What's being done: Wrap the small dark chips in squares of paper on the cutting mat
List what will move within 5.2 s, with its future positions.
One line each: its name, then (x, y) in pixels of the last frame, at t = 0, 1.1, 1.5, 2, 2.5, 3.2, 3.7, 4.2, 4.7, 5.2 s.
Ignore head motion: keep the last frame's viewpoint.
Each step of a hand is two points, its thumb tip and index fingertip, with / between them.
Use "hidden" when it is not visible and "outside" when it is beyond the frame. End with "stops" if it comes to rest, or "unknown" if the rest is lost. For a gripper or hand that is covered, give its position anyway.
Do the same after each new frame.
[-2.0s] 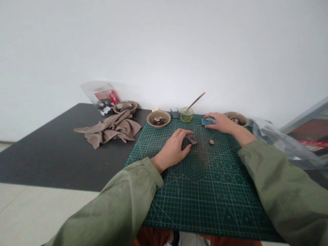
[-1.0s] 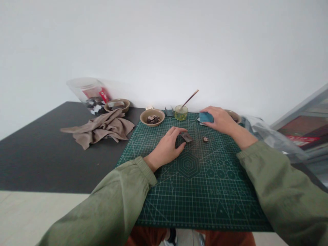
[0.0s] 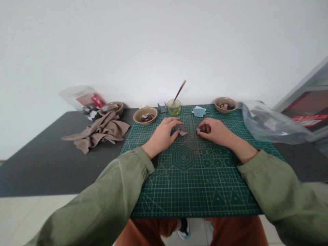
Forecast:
grey sandpaper square: (183, 132) (190, 129) (190, 124) (191, 123) (190, 131) (187, 137) (188, 142) (193, 142) (190, 139) (189, 141)
small dark chip: (198, 131) (195, 131) (195, 131) (195, 131) (197, 131) (198, 131) (200, 128) (200, 128) (193, 134) (192, 137)
left hand: (179, 131)/(184, 127) (189, 127)/(186, 129) (185, 128)/(183, 127) (181, 127)/(184, 127) (191, 135)/(189, 134) (178, 145)/(189, 139) (184, 153)/(194, 145) (191, 152)/(193, 141) (189, 142)/(191, 137) (189, 143)/(189, 141)
right hand: (199, 133)/(200, 130) (193, 130)/(192, 123) (199, 127)/(199, 128) (201, 129)/(198, 132) (195, 128)/(193, 123) (197, 133)/(198, 130) (200, 130)/(198, 127) (199, 129)/(199, 128) (194, 136)/(194, 134) (194, 139)/(193, 138)

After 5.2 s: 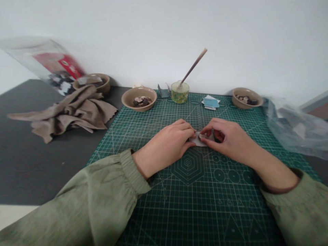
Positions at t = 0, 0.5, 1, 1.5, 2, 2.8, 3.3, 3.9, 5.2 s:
small dark chip: (201, 136) (201, 140) (198, 140) (202, 143) (197, 144) (202, 143) (198, 140) (201, 142) (201, 143)
left hand: (197, 144)/(197, 141) (194, 144)/(198, 140) (195, 144)/(197, 144) (192, 145)/(198, 143) (191, 144)/(195, 146) stops
right hand: (203, 139)/(202, 137) (202, 142)/(202, 140) (201, 143)/(200, 141) (202, 145)/(202, 143) stops

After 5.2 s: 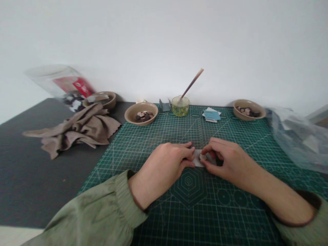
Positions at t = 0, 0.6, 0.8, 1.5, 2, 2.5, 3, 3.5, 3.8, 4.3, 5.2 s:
left hand: (192, 162)/(196, 161) (192, 162)/(196, 160) (191, 162)/(196, 162) (191, 160)/(196, 160) (193, 164)/(196, 159) (193, 164)/(195, 160) (193, 164)/(194, 161) (196, 167)/(194, 165) (196, 167)/(195, 165) (195, 166)/(194, 163) (193, 165)/(194, 162)

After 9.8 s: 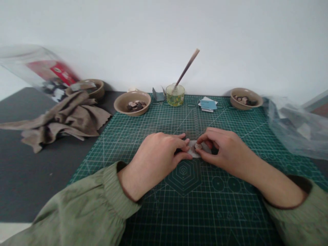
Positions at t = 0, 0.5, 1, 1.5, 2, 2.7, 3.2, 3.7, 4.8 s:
small dark chip: (198, 147) (199, 151) (194, 151) (202, 137) (204, 140) (206, 142) (208, 142) (207, 142) (198, 147)
left hand: (188, 154)/(190, 152) (188, 155)/(190, 152) (187, 155)/(189, 152) (203, 150)/(204, 135) (200, 147)/(204, 138) (205, 151)/(206, 138) (208, 150)/(206, 140) (206, 154)/(207, 138) (193, 155)/(194, 146)
right hand: (198, 149)/(199, 148) (199, 152)/(199, 151) (198, 154)/(197, 152) (204, 143)/(202, 136) (207, 144)/(205, 137) (210, 147)/(207, 139) (212, 148)/(208, 139) (212, 147)/(208, 138) (199, 152)/(196, 149)

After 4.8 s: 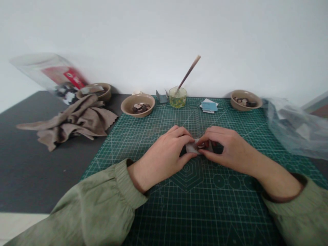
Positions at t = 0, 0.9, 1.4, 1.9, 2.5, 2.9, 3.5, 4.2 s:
left hand: (195, 153)/(197, 145) (194, 151)/(197, 144) (193, 151)/(196, 148) (191, 149)/(196, 147) (190, 148)/(197, 146) (190, 147)/(196, 144) (191, 148)/(196, 146) (192, 150)/(194, 148)

